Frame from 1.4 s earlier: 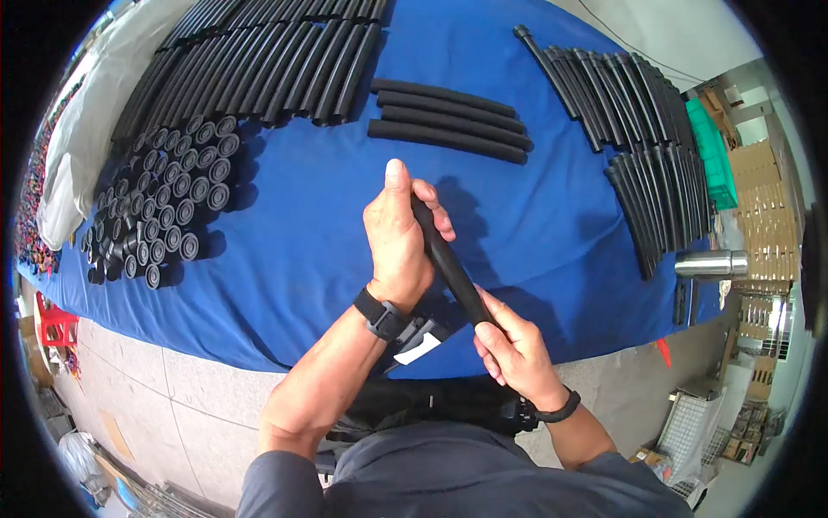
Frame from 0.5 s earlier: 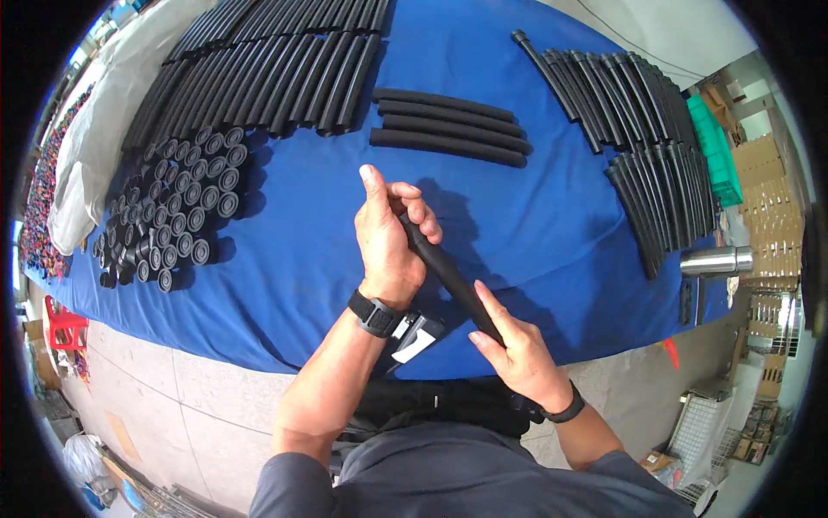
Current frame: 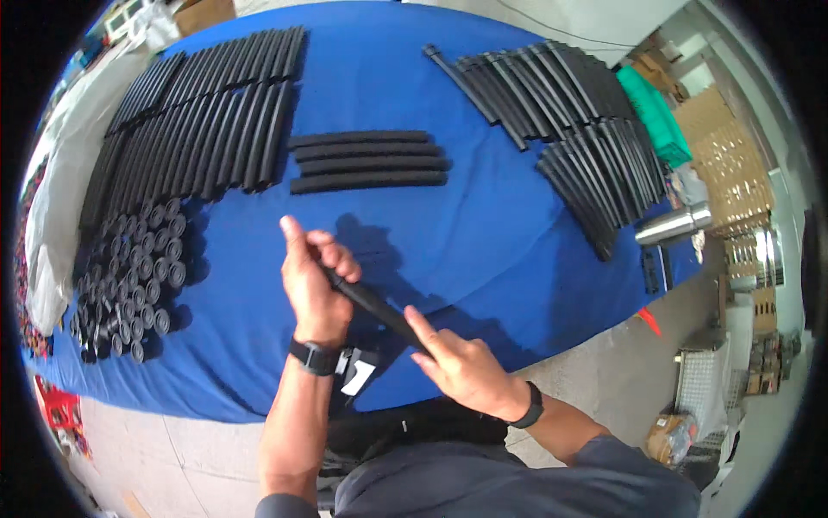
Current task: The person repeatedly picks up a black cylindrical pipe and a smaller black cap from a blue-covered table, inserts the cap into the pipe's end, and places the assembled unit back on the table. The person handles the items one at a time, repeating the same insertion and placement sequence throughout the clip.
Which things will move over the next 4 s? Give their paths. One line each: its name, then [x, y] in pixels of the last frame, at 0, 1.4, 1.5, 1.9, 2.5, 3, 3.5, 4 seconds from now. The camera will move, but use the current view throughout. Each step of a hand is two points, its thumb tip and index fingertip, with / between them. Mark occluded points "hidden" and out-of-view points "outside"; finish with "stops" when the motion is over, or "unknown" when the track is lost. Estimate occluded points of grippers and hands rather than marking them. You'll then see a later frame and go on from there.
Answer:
black pipe with end cap: [379, 308] [401, 307] [405, 307] [412, 314] [424, 307] [425, 312] [424, 303] [423, 314]
left hand: [282, 220]/[321, 243] [341, 220]/[354, 239] [354, 223]/[366, 242] [383, 228]/[381, 263] [389, 224]/[391, 255] [386, 222]/[388, 253] [386, 221]/[389, 249] [374, 226]/[377, 257]
right hand: [417, 361]/[413, 308] [430, 348]/[437, 308] [437, 353]/[434, 322] [439, 365]/[436, 348] [445, 348]/[452, 313] [468, 358]/[454, 345] [459, 339]/[461, 320] [466, 349]/[448, 352]

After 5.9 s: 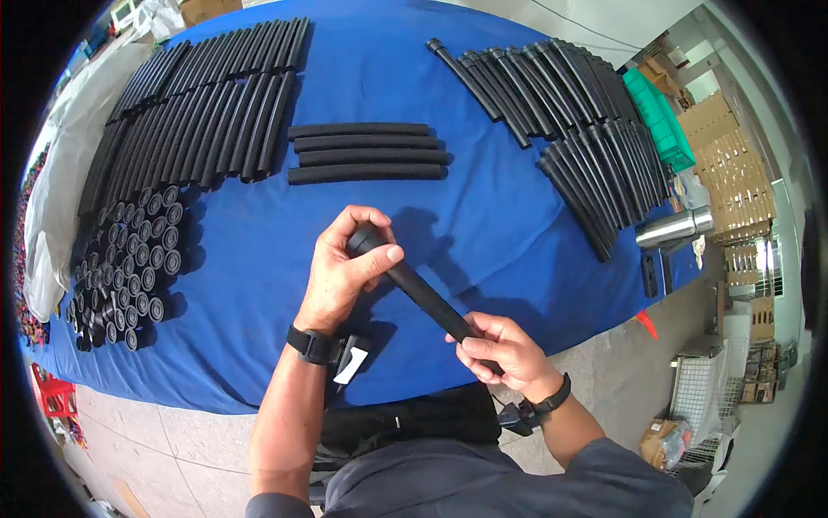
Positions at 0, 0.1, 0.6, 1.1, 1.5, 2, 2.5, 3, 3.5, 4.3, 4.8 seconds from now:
black pipe with end cap: [427, 298] [427, 294] [422, 300] [415, 295] [415, 297] [415, 297] [416, 301] [416, 298] [418, 292] [608, 166] [596, 172]
left hand: [397, 242]/[383, 229] [400, 244]/[386, 229] [380, 226]/[377, 236] [373, 224]/[372, 236] [375, 225]/[373, 238] [375, 225]/[371, 238] [375, 225]/[372, 239] [374, 226]/[373, 238] [374, 224]/[374, 243] [378, 232]/[385, 231] [368, 232]/[377, 233]
right hand: [458, 344]/[454, 334] [453, 334]/[466, 311] [465, 345]/[456, 344] [447, 339]/[456, 323] [448, 343]/[452, 338] [443, 345]/[455, 322] [445, 348]/[452, 341] [447, 337]/[452, 326] [446, 335]/[464, 310] [618, 202]/[626, 194] [608, 202]/[618, 196]

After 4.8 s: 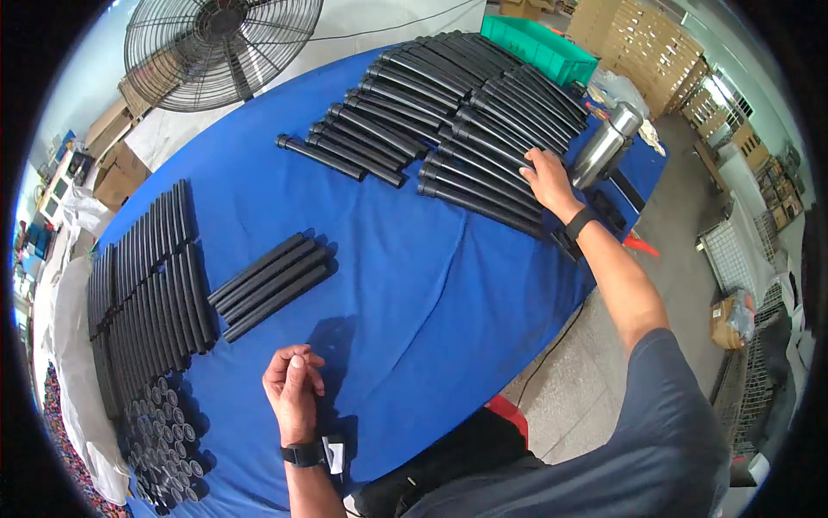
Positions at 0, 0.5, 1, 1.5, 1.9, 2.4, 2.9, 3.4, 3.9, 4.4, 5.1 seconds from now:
left hand: [294, 355]/[306, 348] [300, 355]/[312, 350] [299, 357]/[307, 350] [300, 356]/[310, 350] [303, 355]/[311, 350] [304, 354]/[313, 349] [306, 353]/[316, 348] [310, 349]/[319, 345] [309, 351]/[318, 348] [312, 347]/[320, 344] [315, 347]/[320, 344]
right hand: [524, 170]/[528, 158] [526, 172]/[531, 156] [415, 157]/[427, 142] [417, 147]/[422, 137] [424, 144]/[429, 135] [422, 147]/[427, 140] [380, 161]/[383, 152] [352, 176]/[359, 166] [372, 184]/[379, 172] [378, 181]/[392, 169] [372, 189]/[384, 169]

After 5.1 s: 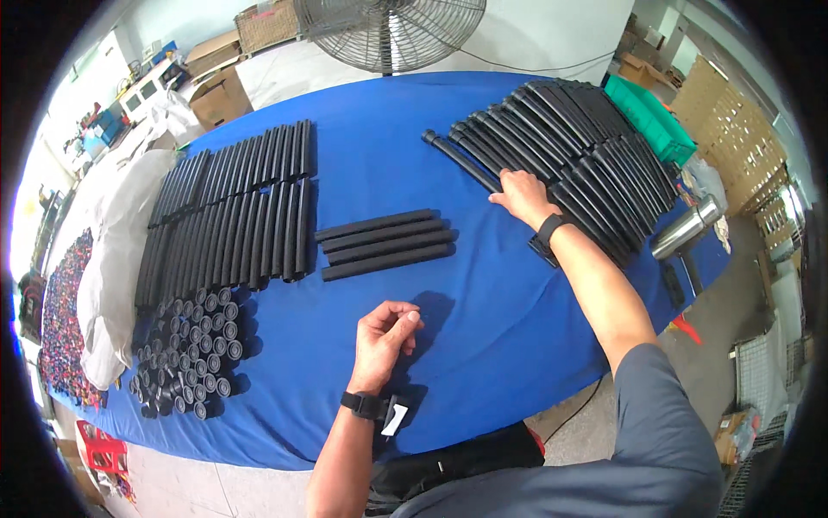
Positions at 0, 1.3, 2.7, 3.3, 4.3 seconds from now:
black cylindrical pipe: [387, 262] [387, 262] [387, 262] [389, 282] [404, 327]
left hand: [415, 313]/[418, 312] [416, 314]/[417, 313] [417, 311]/[421, 316] [399, 345]/[398, 351] [252, 362]/[233, 350]
right hand: [494, 198]/[508, 185] [495, 185]/[496, 177] [475, 194]/[483, 178] [426, 298]/[413, 266] [437, 349]/[438, 328]

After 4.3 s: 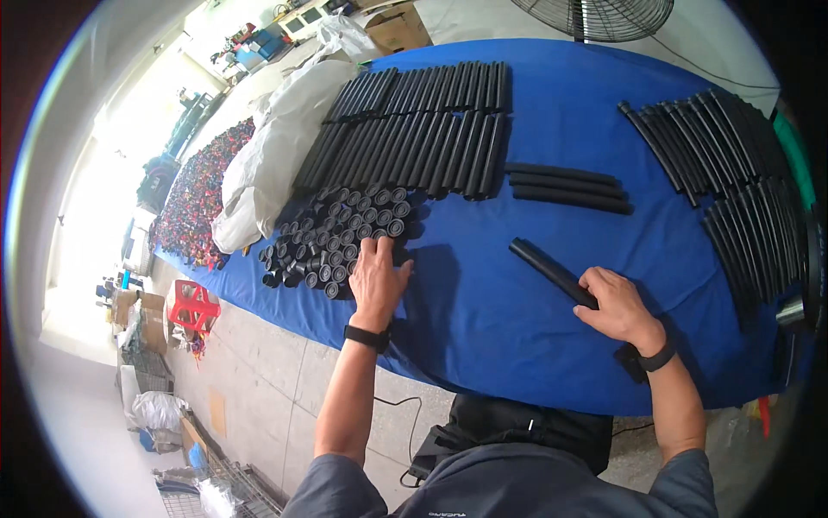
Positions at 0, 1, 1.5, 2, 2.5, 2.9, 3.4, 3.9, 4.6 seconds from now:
black cylindrical pipe: [559, 276] [624, 339] [621, 339] [616, 333] [638, 319] [626, 320] [629, 332] stops
small black cap: [375, 249] [580, 319] [582, 322] [581, 318] stops
left hand: [403, 261]/[389, 244] [596, 348]/[622, 318] [598, 353]/[629, 325] [600, 341]/[627, 316] [611, 324]/[632, 298] [608, 334]/[627, 308] stops
right hand: [580, 309]/[589, 289] [627, 366]/[644, 345] [632, 376]/[640, 351] [619, 361]/[625, 336] [680, 320]/[663, 320] [641, 347]/[664, 340] [643, 361]/[655, 342] [636, 364]/[651, 339] [637, 361]/[645, 339]

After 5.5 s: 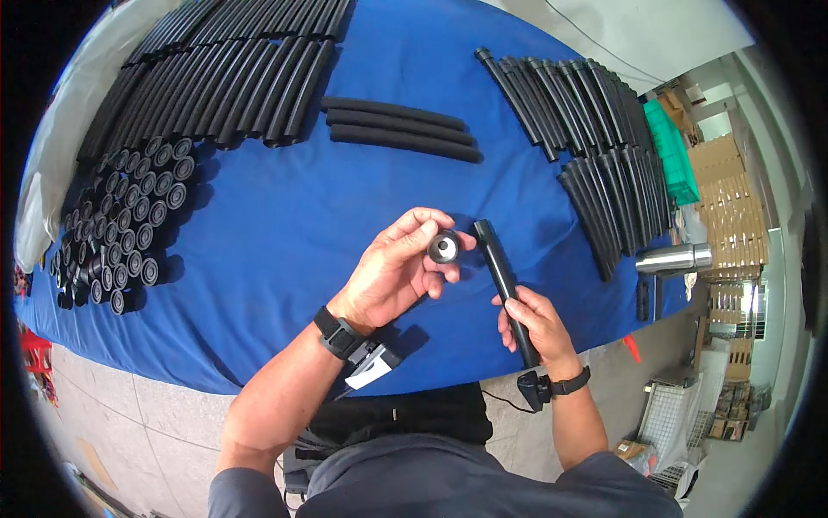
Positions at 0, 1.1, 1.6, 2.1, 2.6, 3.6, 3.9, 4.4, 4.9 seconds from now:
black cylindrical pipe: [507, 290] [468, 309] [421, 309] [409, 295] [423, 288] [425, 295] [441, 311] [440, 294] [437, 290]
small black cap: [444, 247] [386, 224] [379, 227] [374, 227] [374, 222] [370, 220] [377, 221] [377, 218] [393, 220]
left hand: [422, 215]/[449, 219] [364, 182]/[397, 205] [355, 176]/[392, 209] [356, 185]/[380, 216] [326, 176]/[388, 192] [384, 191]/[396, 210] [403, 207]/[403, 208] [402, 206]/[400, 209] [419, 222]/[417, 209]
right hand: [508, 300]/[496, 303] [487, 328]/[454, 319] [444, 330]/[412, 326] [427, 333]/[413, 323] [439, 327]/[446, 294] [444, 334]/[431, 318] [476, 338]/[433, 346] [468, 338]/[464, 327] [461, 339]/[458, 326]

